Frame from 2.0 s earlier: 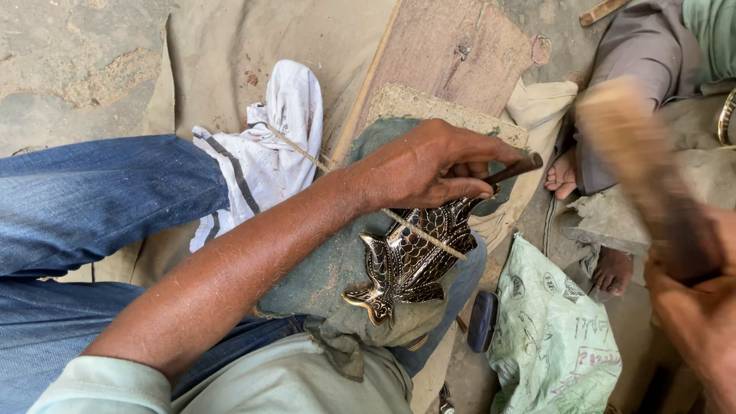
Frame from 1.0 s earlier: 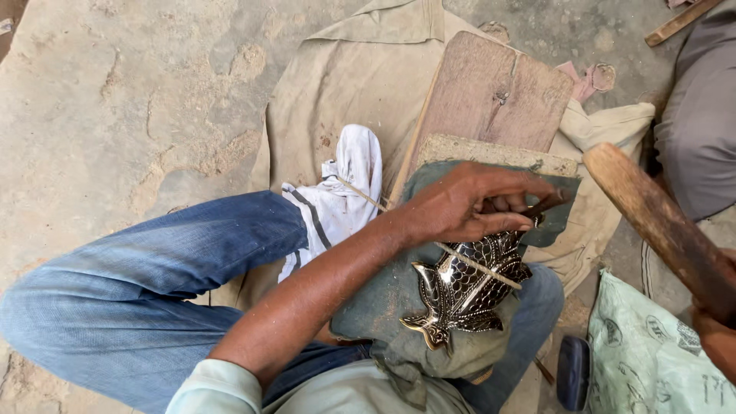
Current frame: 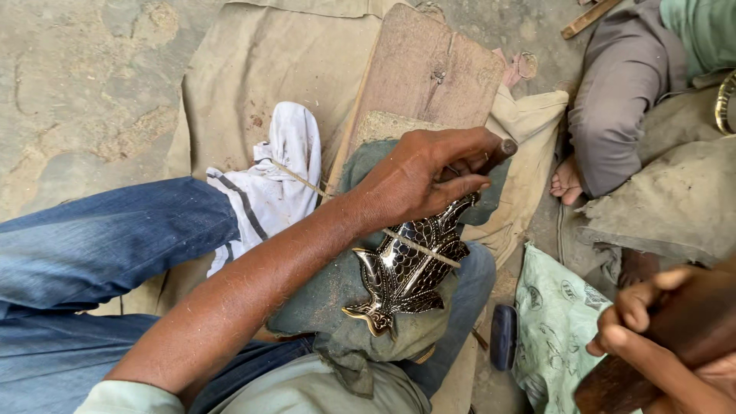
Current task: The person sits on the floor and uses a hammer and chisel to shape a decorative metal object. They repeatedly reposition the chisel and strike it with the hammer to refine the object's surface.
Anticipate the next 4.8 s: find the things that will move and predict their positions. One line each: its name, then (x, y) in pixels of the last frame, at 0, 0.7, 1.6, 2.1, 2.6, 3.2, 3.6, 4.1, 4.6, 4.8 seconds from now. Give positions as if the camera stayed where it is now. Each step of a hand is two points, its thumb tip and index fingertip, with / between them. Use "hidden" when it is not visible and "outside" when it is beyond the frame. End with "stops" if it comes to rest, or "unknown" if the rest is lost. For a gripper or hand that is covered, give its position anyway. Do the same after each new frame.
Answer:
wooden mallet stick: (667, 343) (676, 212) hidden hidden hidden (714, 188) (616, 194) (673, 171) (547, 276) (469, 309)
metal chisel: (492, 160) (493, 163) (477, 169) (468, 159) (470, 175) (469, 157) (468, 158) (467, 162) (352, 202) (297, 275)
left hand: (484, 189)/(501, 152) (483, 189)/(502, 150) (473, 192)/(487, 161) (468, 186)/(478, 151) (463, 192)/(476, 163) (467, 186)/(481, 139) (464, 188)/(478, 145) (463, 189)/(477, 145) (362, 225)/(356, 192) (313, 294)/(301, 282)
right hand: (629, 308)/(624, 304) (688, 297)/(671, 270) unknown

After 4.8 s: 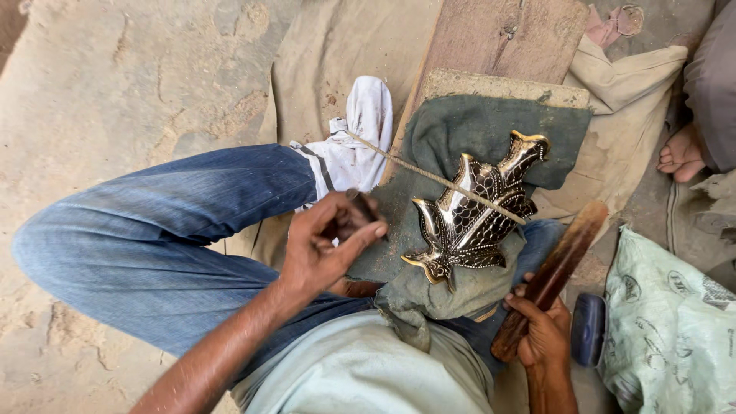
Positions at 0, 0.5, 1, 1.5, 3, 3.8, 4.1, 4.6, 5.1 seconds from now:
wooden mallet stick: (550, 279) (557, 288) (499, 338) hidden hidden hidden hidden hidden hidden
metal chisel: (366, 212) (390, 245) (425, 85) hidden hidden hidden hidden hidden hidden
black and gold engraved metal figure: (474, 215) (474, 215) (474, 215) (476, 176) (480, 147) (476, 168) (484, 165) (488, 169) (488, 175)
dark green cloth: (435, 178) (435, 178) (464, 143) (470, 121) (508, 164) (501, 171) (509, 174) (504, 164) (506, 161)
beige stone slab: (506, 89) (506, 89) (493, 92) (513, 52) (540, 33) (518, 38) (526, 36) (524, 37) (516, 42)
left hand: (380, 230)/(369, 219) (403, 265)/(401, 248) (462, 101)/(444, 71) (506, 25)/(488, 3) (531, 218)/(545, 169) (452, 256)/(451, 217) (468, 243)/(461, 197) (475, 230)/(509, 153) (484, 226)/(497, 150)
right hand: (514, 296)/(529, 276) (512, 300)/(528, 278) (518, 275)/(539, 247) (536, 135)/(566, 108) (527, 164)/(528, 155) (488, 204)/(546, 167) (484, 213)/(534, 170) (474, 198)/(513, 159) (468, 195)/(501, 162)

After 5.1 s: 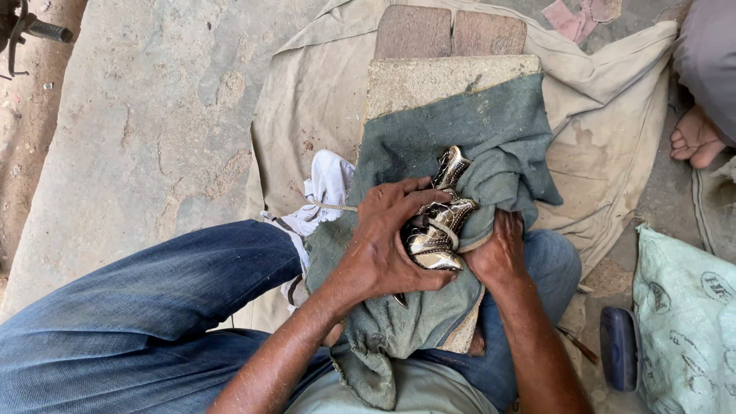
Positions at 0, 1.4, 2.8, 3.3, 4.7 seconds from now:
black and gold engraved metal figure: (437, 224) (427, 225) (428, 228) (404, 224) (404, 224)
dark green cloth: (489, 184) (483, 191) (480, 195) (481, 187) (417, 293)
beige stone slab: (451, 80) (451, 83) (441, 82) (465, 80) (440, 91)
thin rope: (435, 224) (435, 224) (435, 224) (379, 213) (355, 208)
left hand: (443, 276)/(443, 198) (427, 278)/(439, 224) (430, 285)/(443, 233) (344, 237)/(355, 215) (382, 266)/(381, 219)
right hand: (452, 226)/(480, 188) (470, 250)/(478, 210) (487, 81)/(498, 61) (488, 234)/(484, 230) (580, 306)/(594, 251)

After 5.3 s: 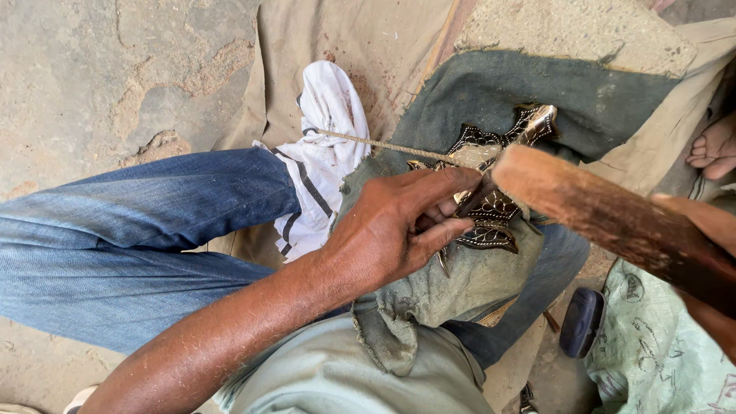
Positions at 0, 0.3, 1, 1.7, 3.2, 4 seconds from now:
wooden mallet stick: (621, 221) (647, 179) (673, 148) outside (693, 213) (704, 228)
metal chisel: (475, 193) (475, 194) (476, 194) (480, 191) (563, 185) (562, 192)
left hand: (464, 228)/(476, 179) (468, 227)/(479, 175) (466, 227)/(479, 175) (469, 227)/(482, 173) (542, 221)/(574, 161) (534, 229)/(569, 172)
right hand: (634, 271)/(656, 211) (635, 275)/(655, 219) (635, 247)/(641, 255) (634, 241)/(649, 210) (636, 280)/(649, 242) (642, 284)/(658, 245)

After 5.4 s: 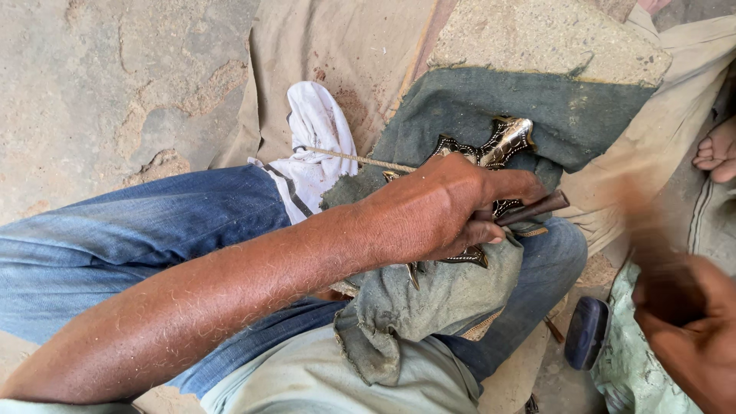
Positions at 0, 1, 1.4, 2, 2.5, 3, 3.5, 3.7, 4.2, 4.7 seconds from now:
wooden mallet stick: (650, 247) (641, 242) (642, 250) (681, 258) (673, 312) (642, 337) (628, 395) (604, 360) (636, 398) (609, 385)
metal chisel: (530, 210) (523, 213) (523, 217) (523, 225) (539, 217) (549, 236) (541, 276) stops
left hand: (508, 245)/(545, 191) (500, 245)/(537, 194) (501, 250)/(542, 195) (495, 253)/(541, 208) (511, 250)/(551, 202) (518, 262)/(564, 220) (500, 287)/(573, 271) (495, 290)/(569, 278) (497, 293)/(563, 279) (497, 292)/(557, 278)
right hand: (644, 297)/(654, 273) (626, 306)/(638, 274) (630, 309)/(644, 276) (625, 312)/(636, 291) (615, 310)/(659, 289) (648, 320)/(681, 315) (541, 383)/(570, 370) (545, 400)/(574, 376) (532, 409)/(571, 385) (530, 406)/(555, 397)

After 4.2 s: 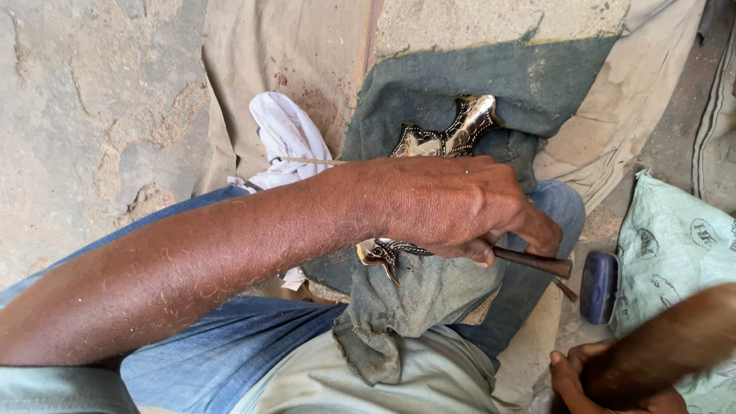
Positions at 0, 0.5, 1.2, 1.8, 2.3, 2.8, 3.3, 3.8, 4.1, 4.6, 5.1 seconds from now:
wooden mallet stick: (655, 347) (627, 339) (620, 324) (583, 317) (633, 326) (650, 347) (638, 318) (580, 304) (601, 303) (617, 310) (641, 345)
metal chisel: (529, 260) (530, 256) (526, 252) (525, 249) (528, 244) (526, 240) stops
left hand: (490, 276)/(554, 252) (489, 275)/(547, 251) (489, 276)/(539, 248) (490, 268)/(545, 243) (488, 261)/(544, 238) (490, 259)/(551, 227) (490, 259)/(547, 232) (490, 258)/(535, 232) (490, 256)/(538, 231) stops
right hand: (554, 373)/(589, 344) (551, 371)/(574, 359) (550, 368)/(575, 346) (553, 362)/(577, 346) (558, 351)/(585, 336) (570, 353)/(587, 346) (557, 349)/(575, 336) (552, 351)/(568, 336) (551, 349)/(566, 332) (562, 345)/(585, 326) (561, 337)/(585, 328)

